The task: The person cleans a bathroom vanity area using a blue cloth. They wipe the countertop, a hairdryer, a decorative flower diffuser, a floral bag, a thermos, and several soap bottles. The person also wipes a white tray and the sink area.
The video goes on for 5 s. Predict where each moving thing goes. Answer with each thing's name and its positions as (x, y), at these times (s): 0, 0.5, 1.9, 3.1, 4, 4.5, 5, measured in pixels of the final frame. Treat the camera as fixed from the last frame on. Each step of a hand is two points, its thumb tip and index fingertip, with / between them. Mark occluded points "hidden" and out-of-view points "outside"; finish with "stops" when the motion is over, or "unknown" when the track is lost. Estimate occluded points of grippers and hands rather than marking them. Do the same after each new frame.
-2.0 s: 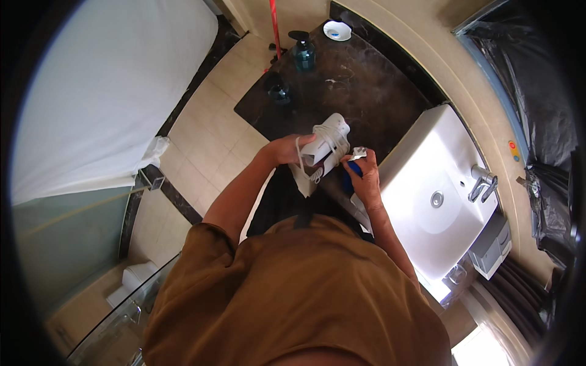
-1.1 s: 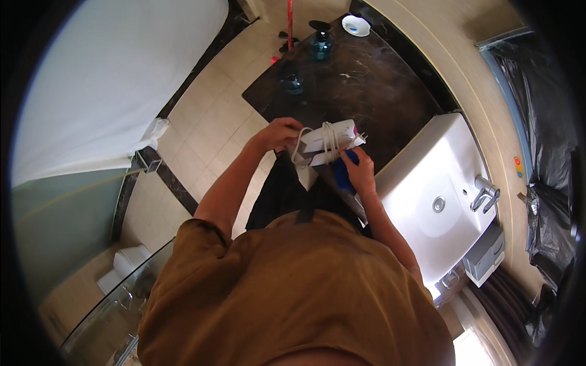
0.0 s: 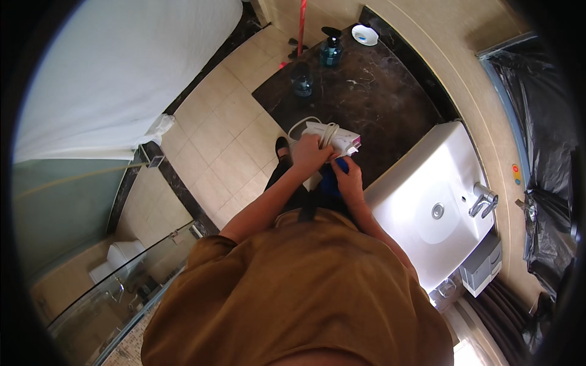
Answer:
blue cloth: (334, 175) (342, 185) (341, 162) (349, 151) (345, 155) (346, 149) (345, 146)
left hand: (331, 148)/(318, 149) (330, 136)/(318, 138) (332, 150)/(318, 149) (332, 144)/(323, 143) (330, 143)/(320, 138) (328, 144)/(321, 134) (327, 138)/(321, 131)
right hand: (331, 162)/(333, 157) (344, 167)/(342, 166) (339, 161)/(343, 156) (338, 147)/(346, 148) (336, 146)/(341, 145) (337, 146)/(341, 142) (336, 144)/(337, 134)

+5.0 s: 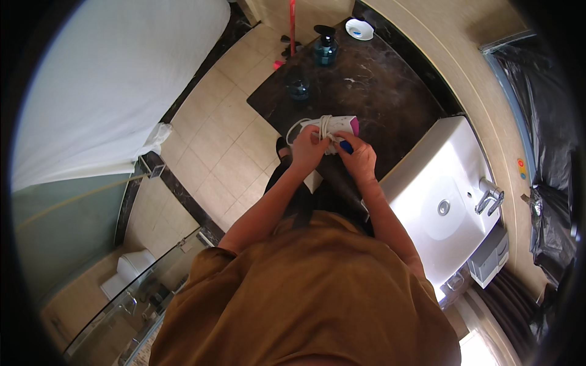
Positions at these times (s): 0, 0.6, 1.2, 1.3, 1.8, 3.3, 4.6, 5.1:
blue cloth: (346, 147) (340, 145) (339, 148) (342, 150) (339, 142) (340, 137) (341, 142) (359, 168)
right hand: (337, 145)/(338, 136) (338, 147)/(332, 138) (333, 150)/(331, 140) (333, 148)/(333, 139) (332, 143)/(331, 137) (331, 138)/(341, 135) (330, 144)/(341, 143) (337, 145)/(343, 148)

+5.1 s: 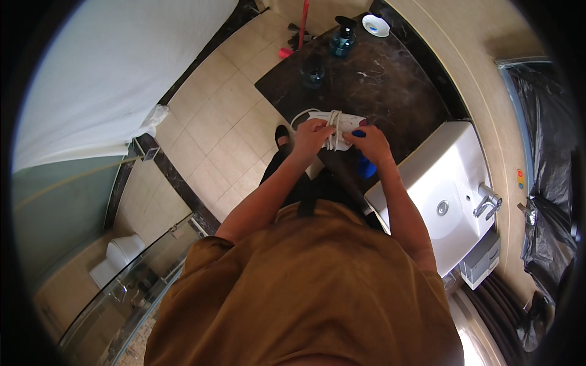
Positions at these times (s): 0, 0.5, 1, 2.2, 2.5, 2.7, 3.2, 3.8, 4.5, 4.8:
blue cloth: (365, 163) (361, 162) (357, 143) (354, 147) (347, 149) (346, 150) (356, 150) stops
left hand: (332, 130)/(331, 127) (335, 136)/(333, 128) (335, 142)/(333, 133) (333, 141)/(329, 129) (329, 139)/(326, 129) (328, 140)/(326, 130) (332, 143)/(329, 133) stops
right hand: (346, 137)/(350, 141) (342, 137)/(351, 136) (347, 142)/(351, 137) (344, 143)/(351, 140) (342, 147)/(347, 144) (342, 149)/(346, 145) (346, 147)/(351, 142) (345, 149)/(351, 147) (346, 151)/(349, 147) (343, 147)/(348, 145)

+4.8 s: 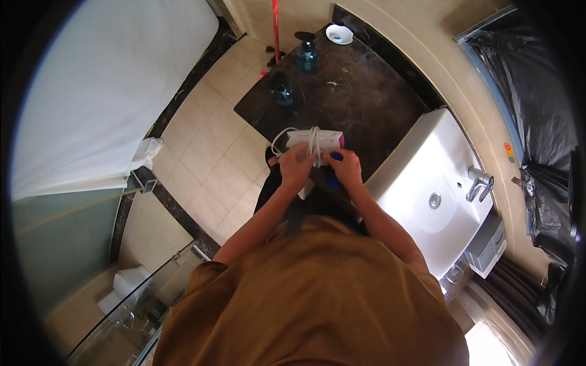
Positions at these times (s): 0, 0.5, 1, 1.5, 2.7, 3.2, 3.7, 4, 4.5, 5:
white and pink hairdryer with cord: (315, 143) (315, 143) (312, 146) (312, 145) (310, 141) (309, 141) (309, 141) (309, 141) (307, 141) (302, 142)
blue cloth: (336, 158) (335, 166) (331, 163) (327, 162) (351, 158) (322, 157) (315, 158) (314, 157) (316, 158) (308, 161)
left hand: (312, 156)/(309, 144) (312, 159)/(308, 149) (308, 160)/(304, 153) (310, 161)/(307, 151) (304, 156)/(302, 142) (305, 157)/(304, 145) (303, 154)/(302, 145) (304, 153)/(304, 148) (307, 158)/(301, 150) (298, 156)/(293, 152)
right hand: (324, 157)/(330, 155) (323, 154)/(332, 154) (321, 162)/(327, 159) (328, 161)/(326, 156) (323, 157)/(321, 152) (318, 157)/(317, 148) (318, 155)/(314, 151) (317, 157)/(315, 151) (312, 160)/(316, 154) (314, 162)/(313, 159)

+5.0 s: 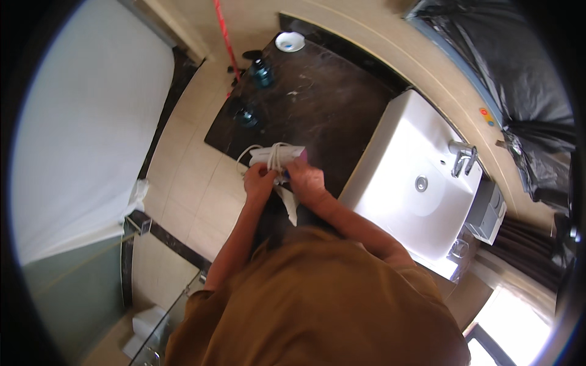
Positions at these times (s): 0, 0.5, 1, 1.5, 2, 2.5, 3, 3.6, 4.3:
white and pink hairdryer with cord: (277, 157) (285, 156) (284, 157) (291, 159) (291, 157) (286, 159) (286, 160) (282, 161) (279, 159)
blue cloth: (287, 175) (320, 182) (294, 174) (304, 174) stops
left hand: (276, 172)/(271, 168) (277, 172)/(275, 168) (275, 172)/(273, 169) (285, 174)/(282, 170) (288, 177)/(284, 171) (288, 181)/(282, 175) (286, 179)/(281, 175) (288, 187)/(284, 171) (291, 189)/(288, 168)
right hand: (292, 175)/(291, 172) (295, 181)/(296, 174) (289, 177)/(294, 170) (299, 177)/(304, 171) (305, 177)/(305, 169) (300, 177)/(303, 169) (298, 179)/(299, 171) (305, 172)/(299, 169) (301, 173)/(297, 166)

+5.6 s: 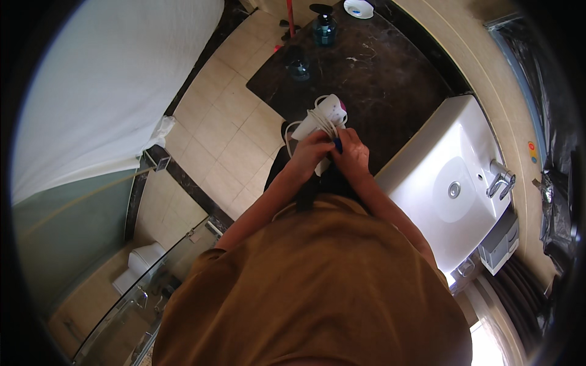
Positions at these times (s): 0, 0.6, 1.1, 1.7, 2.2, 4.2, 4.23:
white and pink hairdryer with cord: (322, 122) (324, 121) (323, 125) (320, 122) (326, 127) (193, 149) (194, 145)
blue cloth: (338, 145) (331, 141) (333, 140) (342, 136) (349, 143) (211, 158) (212, 154)
left hand: (332, 146)/(336, 137) (317, 139)/(310, 109) (324, 145)/(311, 100) (324, 142)/(305, 105) (330, 151)/(308, 110) (198, 166)/(190, 144) (198, 161)/(191, 140)
right hand: (331, 146)/(337, 131) (329, 145)/(337, 133) (331, 144)/(337, 129) (339, 136)/(342, 122) (346, 145)/(352, 131) (215, 162)/(205, 141) (214, 158)/(205, 137)

